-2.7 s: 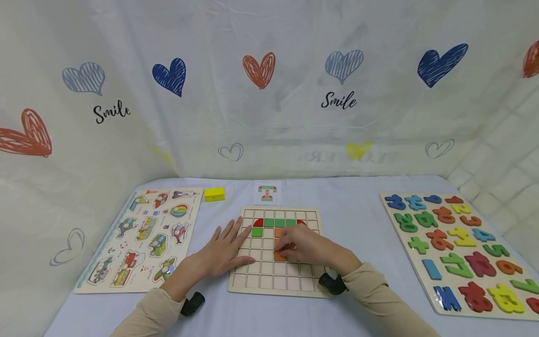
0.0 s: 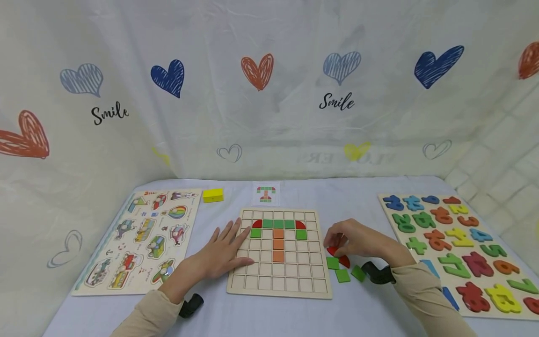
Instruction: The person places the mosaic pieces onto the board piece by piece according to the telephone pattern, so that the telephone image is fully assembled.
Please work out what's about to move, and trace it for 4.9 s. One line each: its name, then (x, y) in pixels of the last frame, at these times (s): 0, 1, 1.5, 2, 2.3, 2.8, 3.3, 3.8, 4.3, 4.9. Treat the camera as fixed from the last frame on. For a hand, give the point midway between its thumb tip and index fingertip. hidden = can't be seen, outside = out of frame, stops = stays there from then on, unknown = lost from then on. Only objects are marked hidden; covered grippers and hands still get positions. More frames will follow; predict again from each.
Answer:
red quarter-circle tile: (333, 251) (319, 240) (292, 249) (264, 258) stops
right hand: (337, 255) (323, 246) (288, 249) (271, 258) (271, 258) (271, 258) (271, 259) (271, 260) (302, 248) (347, 260)

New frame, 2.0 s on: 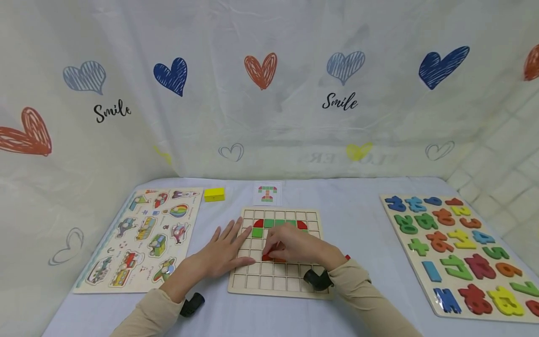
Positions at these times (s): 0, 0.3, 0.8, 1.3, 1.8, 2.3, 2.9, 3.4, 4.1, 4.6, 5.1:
red quarter-circle tile: (348, 257) (348, 257) (348, 257) (348, 257) (348, 257) (348, 257) (348, 257) (350, 255) (348, 251) (349, 252) (339, 245)
right hand: (273, 258) (273, 258) (273, 258) (273, 259) (272, 259) (304, 248) (349, 261) (353, 262) (352, 258) (354, 257) (346, 249)

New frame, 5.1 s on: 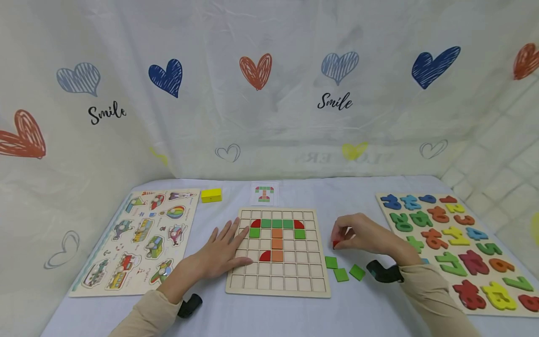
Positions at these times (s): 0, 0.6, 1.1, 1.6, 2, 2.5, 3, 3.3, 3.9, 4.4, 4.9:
red quarter-circle tile: (335, 243) (298, 246) (288, 256) stops
right hand: (342, 248) (304, 251) (294, 257) (293, 256) (292, 256) (292, 255) (312, 256) (330, 260) (336, 265) (340, 264) (336, 257)

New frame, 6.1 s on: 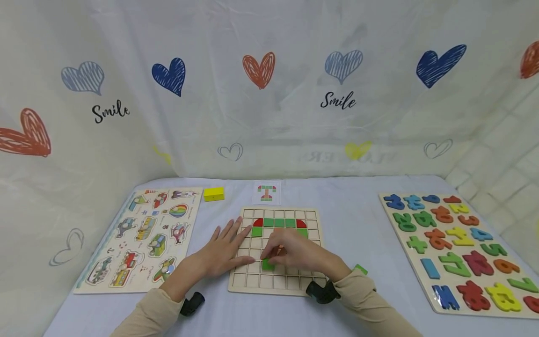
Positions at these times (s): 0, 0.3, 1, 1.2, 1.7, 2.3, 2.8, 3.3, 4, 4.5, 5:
green square tile: (345, 275) (345, 275) (345, 275) (345, 275) (345, 275) (345, 275) (345, 275) (346, 276) (340, 273) (298, 254) (281, 263)
right hand: (272, 264) (271, 267) (271, 267) (270, 267) (271, 268) (282, 269) (331, 273) (347, 280) (345, 275) (306, 257) (288, 264)

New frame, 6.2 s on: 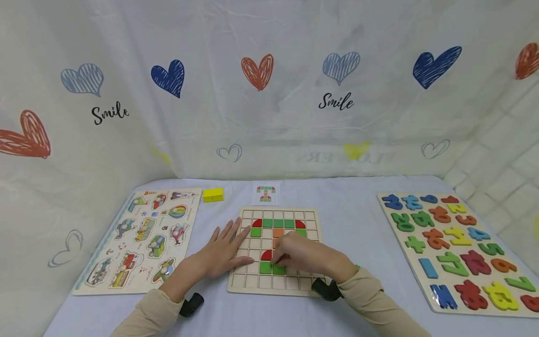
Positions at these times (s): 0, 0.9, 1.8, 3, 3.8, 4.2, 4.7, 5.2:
green square tile: (360, 273) (360, 273) (360, 273) (360, 273) (323, 244) (296, 259) (293, 265) (292, 269)
right hand: (282, 268) (284, 268) (353, 267) (367, 275) (327, 248) (301, 259) (297, 264) (297, 269)

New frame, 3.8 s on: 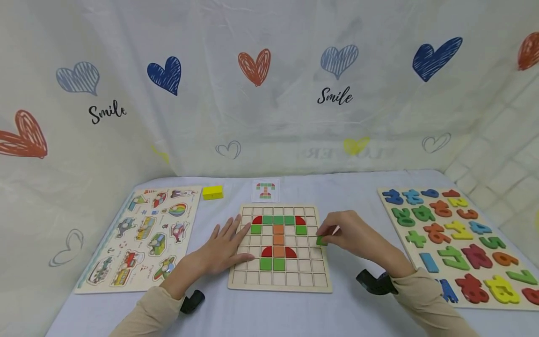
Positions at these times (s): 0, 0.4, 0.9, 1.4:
green square tile: (322, 241) (295, 255) (293, 262) (292, 266)
right hand: (327, 244) (301, 255) (297, 260) (297, 265)

